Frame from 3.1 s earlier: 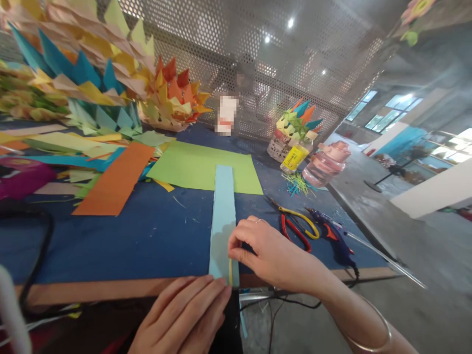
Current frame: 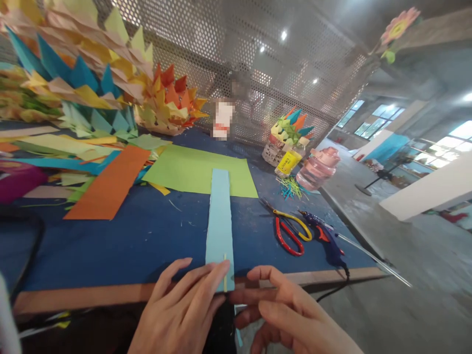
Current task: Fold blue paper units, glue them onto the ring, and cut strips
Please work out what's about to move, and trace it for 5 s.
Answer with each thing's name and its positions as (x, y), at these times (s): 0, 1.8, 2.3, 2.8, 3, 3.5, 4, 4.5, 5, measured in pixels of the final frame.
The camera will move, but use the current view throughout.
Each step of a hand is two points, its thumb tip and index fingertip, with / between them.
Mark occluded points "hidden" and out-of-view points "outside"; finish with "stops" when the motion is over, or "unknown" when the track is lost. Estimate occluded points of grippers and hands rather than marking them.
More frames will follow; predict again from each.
long light blue paper strip stack: (220, 224) (224, 276) (221, 275) (216, 274) (215, 275) (217, 272) (216, 273) (214, 268) (213, 267)
thin yellow-green paper sliver: (225, 272) (151, 344) (148, 331) (140, 340) (140, 340) (146, 332) (155, 325) (160, 318) (160, 318)
right hand: (260, 302)/(250, 282) (172, 310)/(167, 327) (159, 313)/(152, 328) (161, 309)/(146, 337) (159, 308)/(146, 330) (164, 307)/(152, 329) (164, 306)/(156, 339) (187, 294)/(169, 325) (186, 295)/(170, 324)

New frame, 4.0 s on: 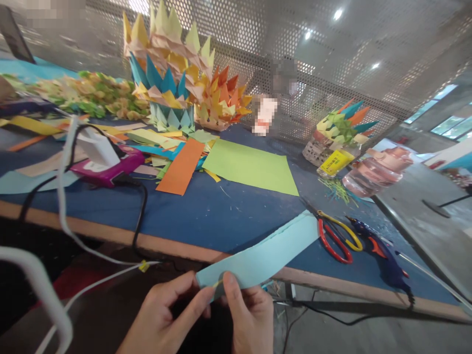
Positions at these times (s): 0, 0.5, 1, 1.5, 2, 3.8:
long light blue paper strip stack: (263, 259) (259, 254) (258, 253) (259, 255) (259, 255) (245, 247)
thin yellow-green paper sliver: (218, 284) (220, 280) (219, 281) (218, 282) (213, 285) (212, 273)
red and yellow scissors: (334, 231) (334, 231) (334, 231) (334, 231) (334, 231) (345, 238)
left hand: (213, 285)/(204, 315) (211, 283)/(200, 317) (210, 279)/(199, 316) (209, 282)/(197, 318) (217, 289)/(211, 310) (212, 273)/(195, 303)
right hand: (225, 272)/(217, 295) (240, 269)/(225, 288) (239, 269)/(225, 288) (228, 274)/(221, 280) (227, 271)/(222, 279) (338, 246)/(339, 223)

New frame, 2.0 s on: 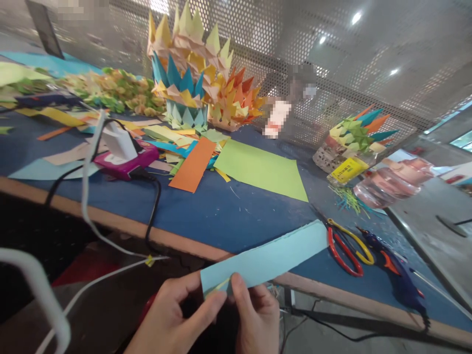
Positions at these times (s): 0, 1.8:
long light blue paper strip stack: (267, 260) (254, 251)
thin yellow-green paper sliver: (221, 286) (220, 273)
red and yellow scissors: (344, 242) (357, 250)
left hand: (225, 290)/(218, 311) (221, 274)/(203, 302)
right hand: (235, 273)/(228, 281) (349, 258)/(351, 234)

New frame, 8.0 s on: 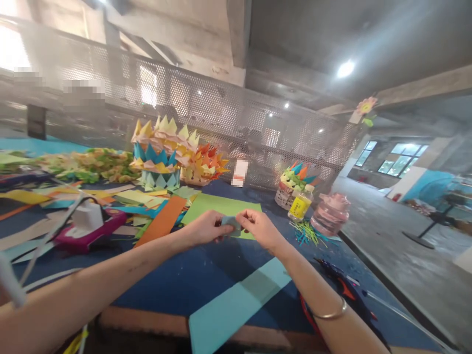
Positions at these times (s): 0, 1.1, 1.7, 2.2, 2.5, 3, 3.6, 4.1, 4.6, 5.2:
long light blue paper strip stack: (243, 300) (243, 300) (237, 307) (241, 254) (251, 247) (260, 246) (266, 237) (262, 246) stops
small light blue paper rectangles: (231, 226) (228, 236) (223, 224) (220, 219) (216, 215) (217, 211) (216, 215) (225, 233) stops
left hand: (238, 229)/(228, 236) (236, 238)/(227, 237) (229, 227)/(221, 227) (226, 222)/(217, 223) (219, 216)/(214, 217) (216, 214)/(210, 218) (215, 220)/(214, 221) (223, 235)/(220, 231) (226, 236)/(222, 235) (223, 237)/(227, 227)
right hand: (236, 218)/(236, 224) (233, 231)/(234, 231) (244, 323)/(229, 290) (239, 255)/(236, 254) (239, 250)/(237, 247) (244, 241)/(242, 243) (253, 228)/(249, 225) (241, 235)/(237, 234) (238, 239)/(235, 236) (237, 240)/(233, 237)

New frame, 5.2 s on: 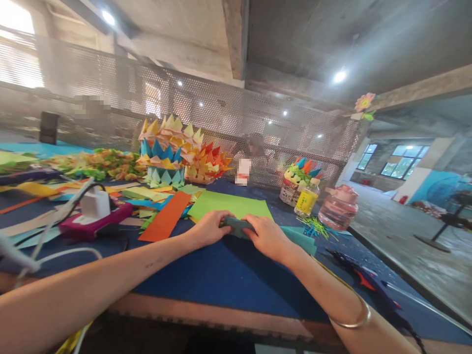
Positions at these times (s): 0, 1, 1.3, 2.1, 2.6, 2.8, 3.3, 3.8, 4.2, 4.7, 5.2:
long light blue paper strip stack: (271, 234) (271, 234) (271, 233) (272, 234) (273, 235) (274, 236) (275, 235) (276, 234) (277, 235) (277, 230) (247, 222)
left hand: (231, 227)/(235, 218) (230, 228)/(233, 227) (229, 228)/(232, 227) (229, 228)/(231, 228) (228, 226)/(225, 228) (225, 226)/(221, 235) (225, 226)/(221, 236) (226, 231)/(225, 234) (236, 230)/(234, 233) (234, 228)/(232, 234) (232, 226)/(229, 228)
right hand: (246, 229)/(241, 227) (246, 230)/(242, 224) (244, 227)/(239, 218) (245, 226)/(239, 219) (241, 226)/(234, 222) (240, 227)/(234, 221) (242, 227)/(235, 223) (244, 227)/(234, 224) (244, 228)/(234, 217) (242, 224)/(238, 217) (277, 216)/(271, 214)

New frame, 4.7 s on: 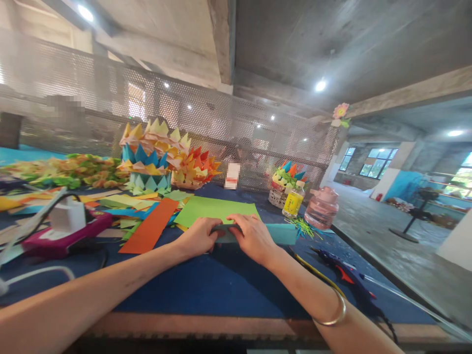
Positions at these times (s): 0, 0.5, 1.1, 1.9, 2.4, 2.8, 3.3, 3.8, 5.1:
long light blue paper strip stack: (264, 233) (235, 227) (232, 222) (223, 205) (223, 205) (223, 205) (224, 204) (223, 208) (226, 213)
red and yellow scissors: (306, 265) (306, 265) (311, 277) (243, 238) (237, 235) stops
small light blue paper rectangles: (224, 233) (215, 230) (214, 225) (210, 212) (210, 212) (211, 212) (210, 212) (208, 213) (212, 217)
left hand: (222, 233)/(221, 239) (220, 231)/(218, 233) (221, 229)/(218, 229) (221, 212)/(215, 216) (221, 211)/(216, 217) (222, 212)/(216, 217) (222, 212)/(215, 217) (222, 214)/(215, 218) (224, 218)/(216, 222)
right hand: (230, 228)/(226, 222) (263, 219)/(258, 217) (326, 293)/(310, 272) (232, 223)/(235, 238) (225, 225)/(227, 233) (225, 224)/(227, 233) (225, 224)/(232, 237) (221, 230)/(228, 238) (223, 225)/(230, 238)

